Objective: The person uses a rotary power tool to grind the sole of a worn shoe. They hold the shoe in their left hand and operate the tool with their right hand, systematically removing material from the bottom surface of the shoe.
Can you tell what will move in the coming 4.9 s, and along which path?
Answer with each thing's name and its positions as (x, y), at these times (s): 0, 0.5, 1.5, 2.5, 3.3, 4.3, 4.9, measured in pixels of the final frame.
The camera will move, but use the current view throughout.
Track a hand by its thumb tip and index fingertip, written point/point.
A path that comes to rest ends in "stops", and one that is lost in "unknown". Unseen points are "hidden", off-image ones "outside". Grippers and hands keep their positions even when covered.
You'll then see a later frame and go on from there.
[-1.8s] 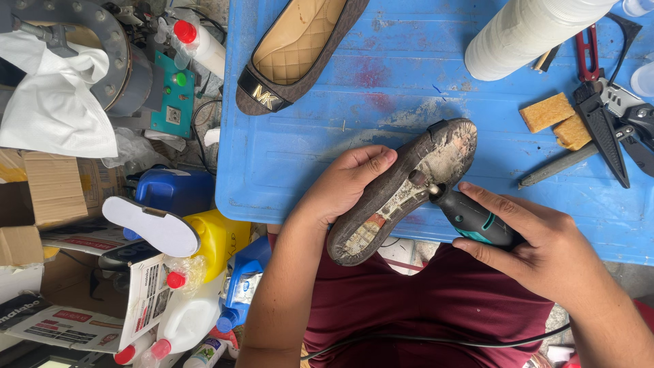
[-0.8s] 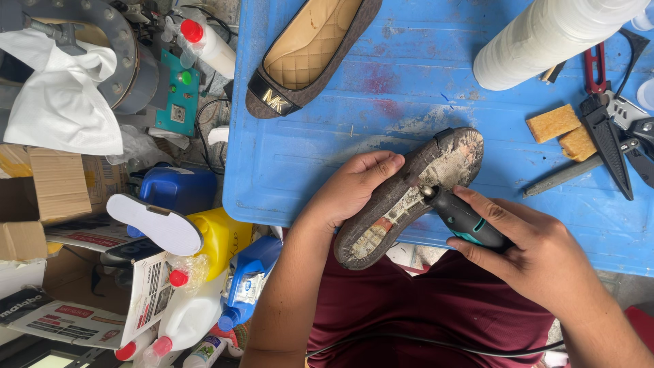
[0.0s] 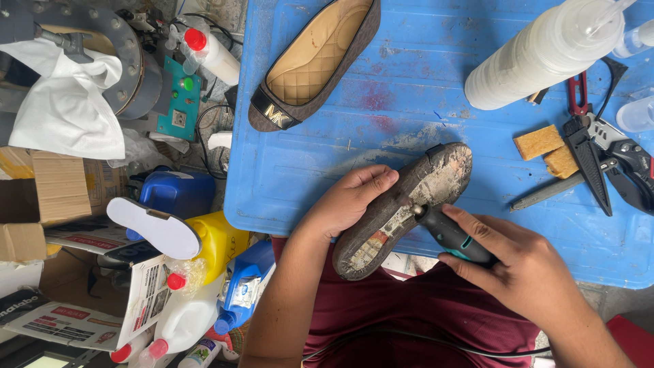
teal and black rotary tool: (457, 237) (500, 245) (470, 218) (461, 217) (457, 223) (458, 230) (464, 215)
left hand: (393, 174)/(403, 186) (383, 163)/(399, 170) (383, 168)/(398, 180) stops
right hand: (445, 263)/(447, 205) (486, 269)/(489, 216) (464, 246)/(472, 193) (448, 240)/(465, 195) (448, 246)/(460, 201) (450, 256)/(459, 207) (455, 239)/(467, 193)

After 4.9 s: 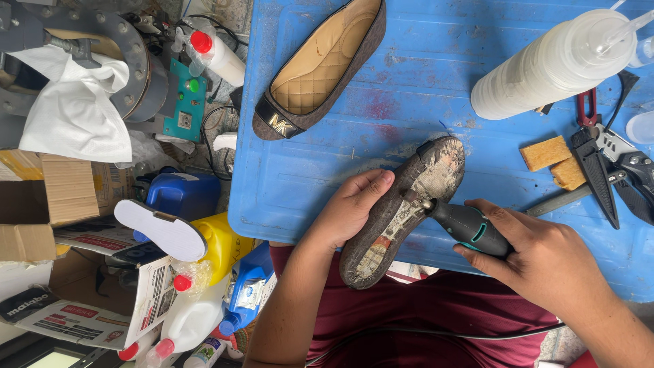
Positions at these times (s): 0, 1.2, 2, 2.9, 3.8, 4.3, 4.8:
teal and black rotary tool: (470, 228) (465, 236) (455, 244) (455, 244) (471, 225) (465, 223) (459, 231)
left hand: (388, 176)/(405, 185) (388, 176)/(403, 186) (388, 175)/(405, 186) (388, 175)/(404, 186) (378, 172)/(392, 184) (378, 171)/(397, 176) (378, 173)/(396, 178)
right hand: (460, 252)/(473, 205) (454, 258)/(469, 211) (446, 269)/(457, 216) (445, 268)/(458, 216) (462, 249)/(479, 198) (454, 247)/(473, 197) (450, 255)/(458, 200)

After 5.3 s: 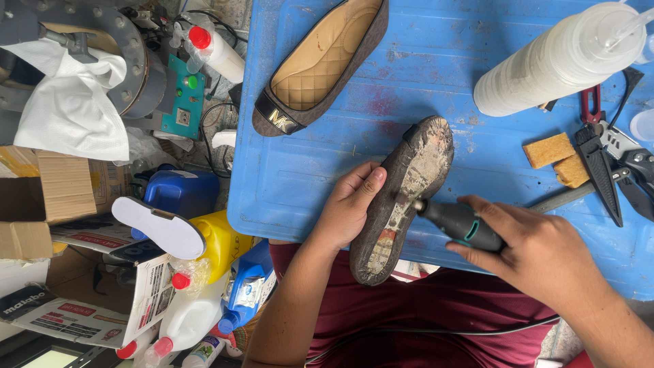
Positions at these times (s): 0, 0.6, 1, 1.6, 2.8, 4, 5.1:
brown flat shoe with worn sole: (402, 200) (400, 190) (399, 191) (400, 192) (401, 193) (399, 191) (390, 183)
teal and black rotary tool: (463, 226) (473, 230) (461, 226) (457, 230) (460, 222) (462, 227) (480, 201)
left hand: (380, 172)/(396, 178) (375, 170)/(391, 168) (377, 170)/(392, 167) (379, 170)/(393, 171) (380, 173)/(394, 171) (377, 171)/(392, 174) (475, 296)/(458, 265)
right hand: (451, 248)/(471, 202) (456, 256)/(474, 206) (446, 253)/(457, 198) (446, 256)/(456, 201) (450, 246)/(465, 193) (453, 250)/(463, 199) (527, 185)/(448, 177)

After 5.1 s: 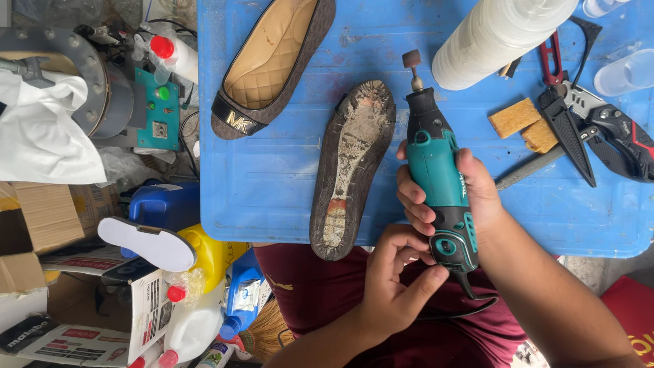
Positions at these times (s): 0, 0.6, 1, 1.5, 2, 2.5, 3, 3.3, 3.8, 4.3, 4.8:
teal and black rotary tool: (436, 176) (435, 187) (443, 185) (455, 197) (430, 185) (419, 183) (412, 209) (434, 200) (421, 206) (422, 200) (419, 212)
left hand: (444, 271)/(425, 243) (437, 265)/(427, 236) (416, 277)/(405, 258) (331, 178)/(321, 159) (324, 153)/(341, 164) (328, 156)/(345, 167) (329, 158)/(345, 166) (335, 154)/(348, 166) stops
right hand: (475, 153)/(404, 157) (469, 175)/(401, 167) (480, 173)/(409, 162) (453, 231)/(449, 179) (422, 216)/(429, 164) (412, 213)/(420, 161) (405, 237)/(411, 182) (428, 230)/(430, 177) (414, 235)/(416, 180) (419, 231)/(421, 178) (413, 241)/(413, 185)

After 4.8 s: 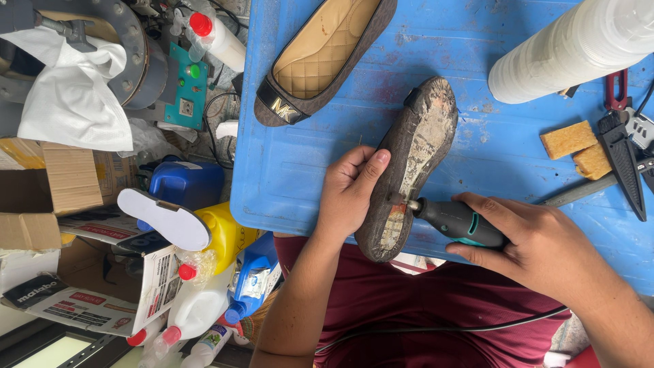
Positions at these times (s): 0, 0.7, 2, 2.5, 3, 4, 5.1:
teal and black rotary tool: (461, 224) (461, 223) (460, 224) (479, 221) (472, 208) (465, 227) (463, 213)
left hand: (384, 154)/(391, 166) (382, 153)/(391, 166) (383, 154)/(391, 166) (377, 150)/(388, 153) stops
right hand: (452, 252)/(458, 196) (453, 250)/(462, 197) (447, 255)/(459, 200) (470, 250)/(480, 196) (461, 239)/(470, 183) (457, 257)/(459, 200) (452, 243)/(459, 185)

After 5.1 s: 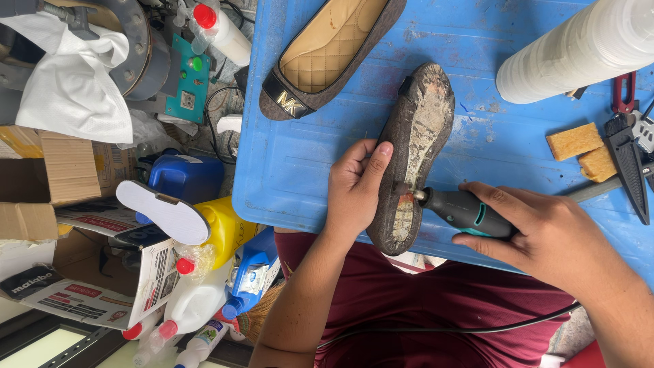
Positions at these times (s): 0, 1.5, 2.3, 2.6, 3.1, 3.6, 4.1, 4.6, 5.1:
teal and black rotary tool: (469, 214) (465, 226) (469, 219) (468, 220) (468, 221) (465, 236) (472, 226) (468, 221) (467, 227)
right hand: (457, 244)/(465, 185) (458, 255)/(459, 196) (460, 250)/(462, 188) (460, 251)/(462, 190) (460, 254)/(461, 195) (465, 264)/(459, 205) (465, 255)/(464, 197) (462, 252)/(462, 192) (466, 258)/(462, 198)

